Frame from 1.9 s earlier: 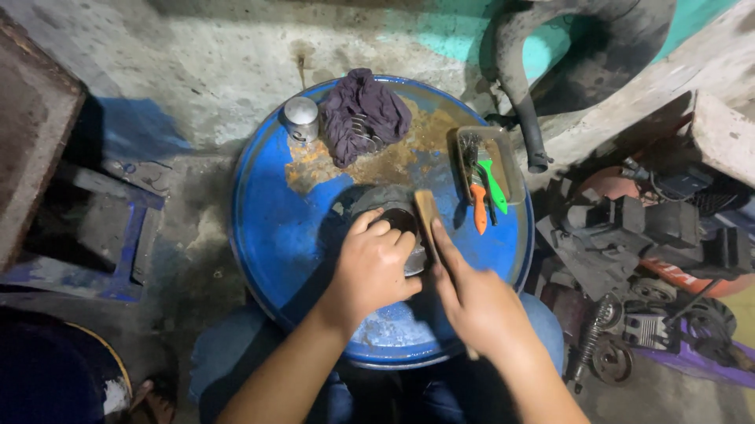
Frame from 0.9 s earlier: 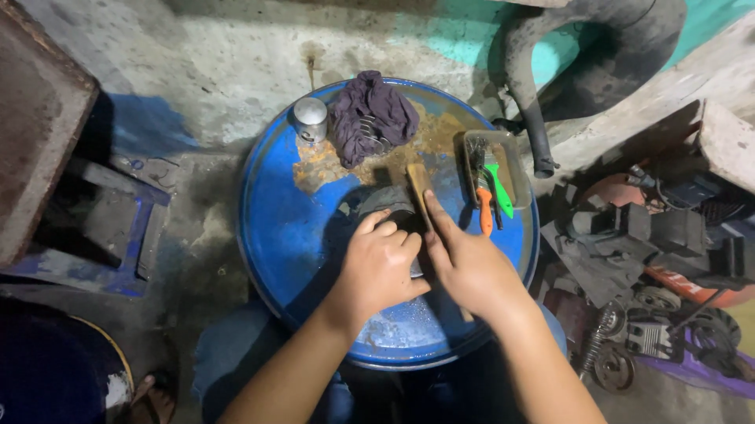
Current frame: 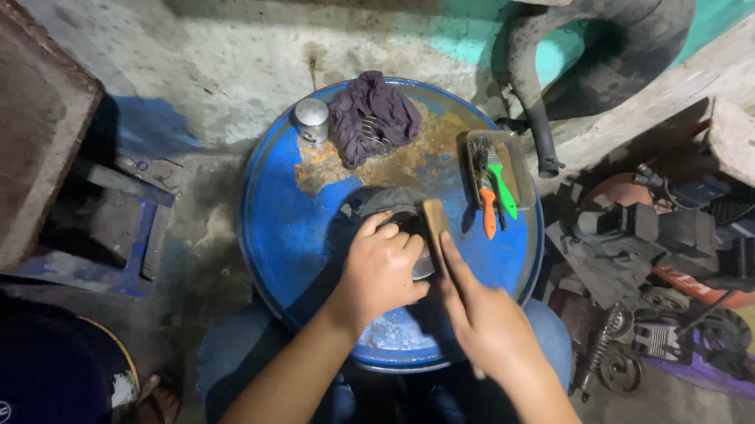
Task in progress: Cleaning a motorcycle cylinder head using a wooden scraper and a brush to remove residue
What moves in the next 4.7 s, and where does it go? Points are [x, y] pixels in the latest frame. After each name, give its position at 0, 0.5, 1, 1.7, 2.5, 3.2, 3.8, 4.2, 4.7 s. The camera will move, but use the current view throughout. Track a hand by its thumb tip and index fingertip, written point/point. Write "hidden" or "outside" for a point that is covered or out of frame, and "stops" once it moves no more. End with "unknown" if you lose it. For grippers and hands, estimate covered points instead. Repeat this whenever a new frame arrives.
wooden-handled wire brush: [454, 286] [448, 241] [464, 282] [466, 301] [467, 297] [471, 307] [467, 311] [442, 243] [468, 309]
left hand: [422, 277]/[412, 257] [435, 273]/[412, 259] [434, 271]/[413, 258] [436, 270]/[413, 256] [436, 269]/[414, 257] [439, 270]/[413, 258] [434, 270]/[414, 257] [439, 275]/[414, 253] [436, 268]/[413, 256]
right hand: [444, 285]/[444, 235] [440, 236]/[436, 193] [456, 281]/[452, 229] [458, 304]/[454, 252] [456, 297]/[454, 244] [462, 310]/[459, 255] [459, 314]/[455, 257] [434, 243]/[426, 202] [460, 313]/[457, 257]

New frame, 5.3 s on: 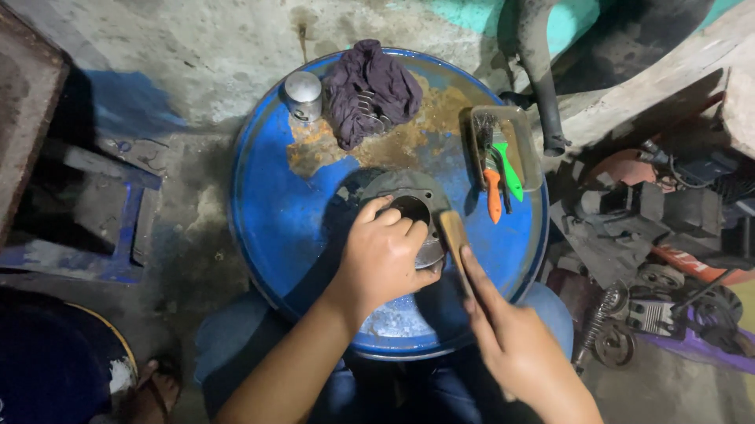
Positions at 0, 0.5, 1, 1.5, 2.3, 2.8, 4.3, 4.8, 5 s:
wooden-handled wire brush: [477, 304] [453, 224] [471, 269] [478, 277] [479, 292] [444, 214] [438, 211] [477, 283] [456, 227]
right hand: [470, 308]/[464, 248] [441, 220]/[430, 178] [461, 273]/[451, 216] [468, 275]/[465, 222] [469, 292]/[465, 237] [431, 217]/[416, 170] [422, 207]/[409, 165] [466, 286]/[461, 230] [445, 228]/[437, 190]

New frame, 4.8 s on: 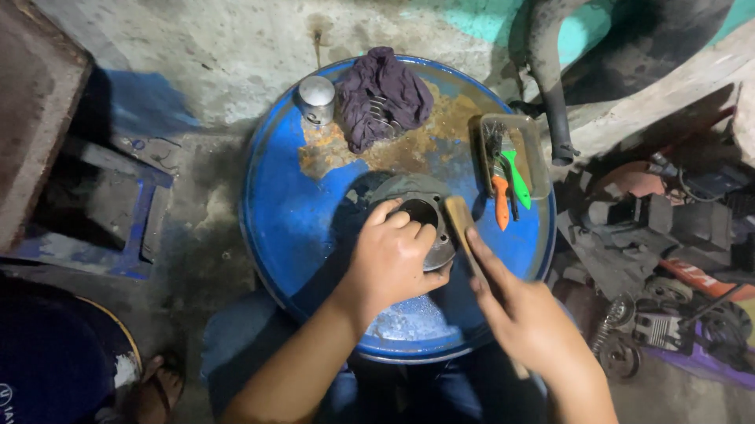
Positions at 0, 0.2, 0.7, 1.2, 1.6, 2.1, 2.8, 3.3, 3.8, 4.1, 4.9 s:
wooden-handled wire brush: [486, 285] [466, 229] [477, 294] [476, 276] [466, 242] [485, 294] [490, 309] [468, 248] [456, 226] [473, 275] [483, 296]
right hand: [475, 287]/[470, 232] [455, 230]/[448, 192] [466, 294]/[465, 240] [466, 276]/[464, 222] [455, 245]/[449, 198] [473, 295]/[466, 239] [481, 309]/[475, 253] [458, 245]/[453, 196] [441, 220]/[431, 179] [465, 274]/[454, 223] [473, 296]/[467, 238]

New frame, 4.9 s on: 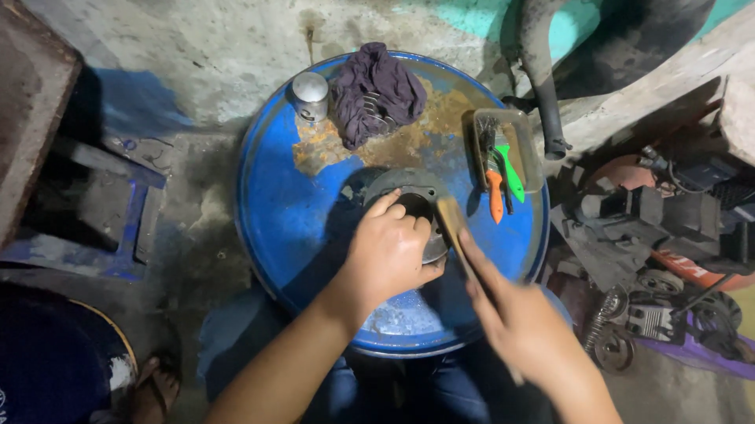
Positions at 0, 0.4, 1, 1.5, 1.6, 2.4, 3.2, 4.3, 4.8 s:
wooden-handled wire brush: [480, 289] [449, 213] [509, 306] [487, 272] [490, 295] [470, 261] [489, 271] [514, 268] [502, 247]
left hand: [442, 260]/[419, 238] [441, 257]/[422, 233] [441, 259]/[418, 239] [435, 272]/[414, 250] [426, 280]/[408, 250] [429, 271]/[411, 247] [425, 271]/[409, 248] [432, 267]/[409, 246] [430, 275]/[407, 248]
right hand: [470, 289]/[463, 231] [440, 210]/[431, 170] [497, 321]/[503, 260] [482, 289]/[483, 256] [468, 304]/[467, 257] [461, 273]/[433, 223] [469, 291]/[457, 207] [480, 285]/[474, 263] [498, 253]/[494, 224]

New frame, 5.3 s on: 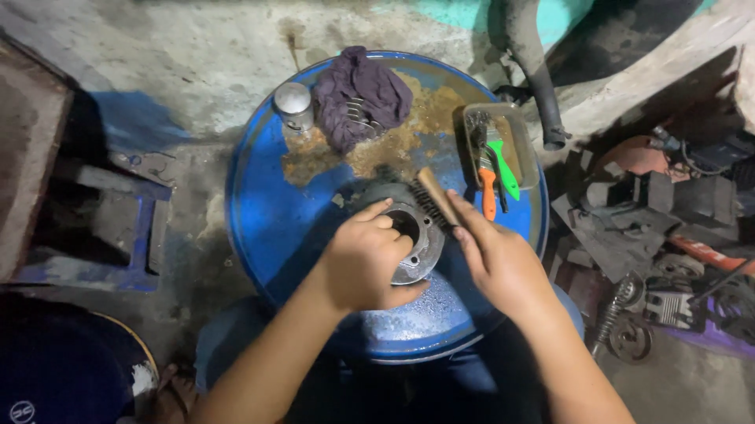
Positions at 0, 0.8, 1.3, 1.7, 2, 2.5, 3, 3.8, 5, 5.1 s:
wooden-handled wire brush: [461, 230] [543, 188] [525, 166] [534, 178] stops
orange-handled paintbrush: [486, 175] [486, 175] [486, 175] [486, 175] [489, 169] [535, 177] [554, 179] [506, 222] [414, 261] [415, 261]
left hand: [427, 283]/[401, 257] [424, 278]/[397, 258] [422, 279]/[395, 260] [421, 281]/[396, 258] [420, 284]/[397, 259] [420, 285]/[397, 261] [419, 288]/[396, 260] [403, 283]/[405, 232] [379, 297]/[340, 243] [379, 297]/[341, 245]
right hand: [460, 235]/[448, 201] [544, 190]/[541, 182] [522, 170]/[535, 163] [472, 232]/[490, 198] [495, 203]/[497, 187] [571, 180]/[556, 174] [607, 189]/[595, 190] [574, 215]/[542, 213] [434, 258]/[446, 259] [441, 256]/[450, 262]

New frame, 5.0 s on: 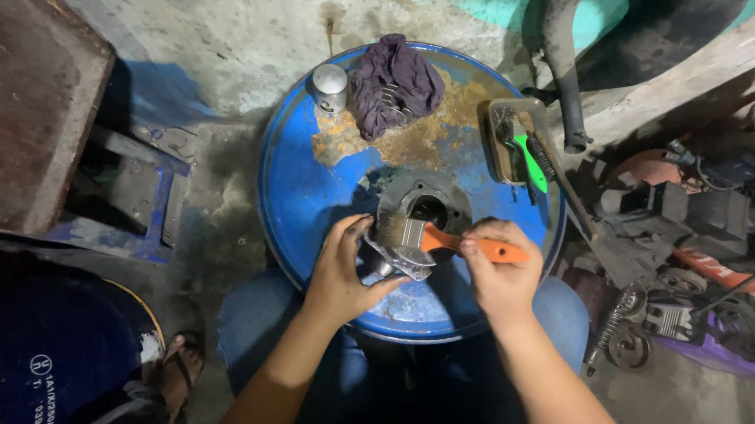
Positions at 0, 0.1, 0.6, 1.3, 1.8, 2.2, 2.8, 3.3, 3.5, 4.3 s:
orange-handled paintbrush: [441, 240] [443, 241] [538, 240] [516, 200] [517, 207] [494, 258] [561, 234] [562, 193] [570, 173] [520, 155]
left hand: [403, 275]/[371, 218] [403, 275]/[372, 221] [404, 281]/[368, 227] [400, 275]/[373, 227] [400, 277]/[374, 226] [401, 278]/[373, 228] [404, 278]/[371, 225] [408, 279]/[372, 229] [411, 282]/[369, 226] [416, 280]/[380, 237]
right hand: [461, 239]/[471, 241] [468, 238]/[475, 245] [588, 227]/[577, 244] [567, 181]/[553, 194] [566, 193]/[551, 204] [548, 245]/[534, 256] [618, 238]/[607, 244] [604, 222]/[595, 206] [590, 199]/[593, 180] [523, 205]/[526, 167]

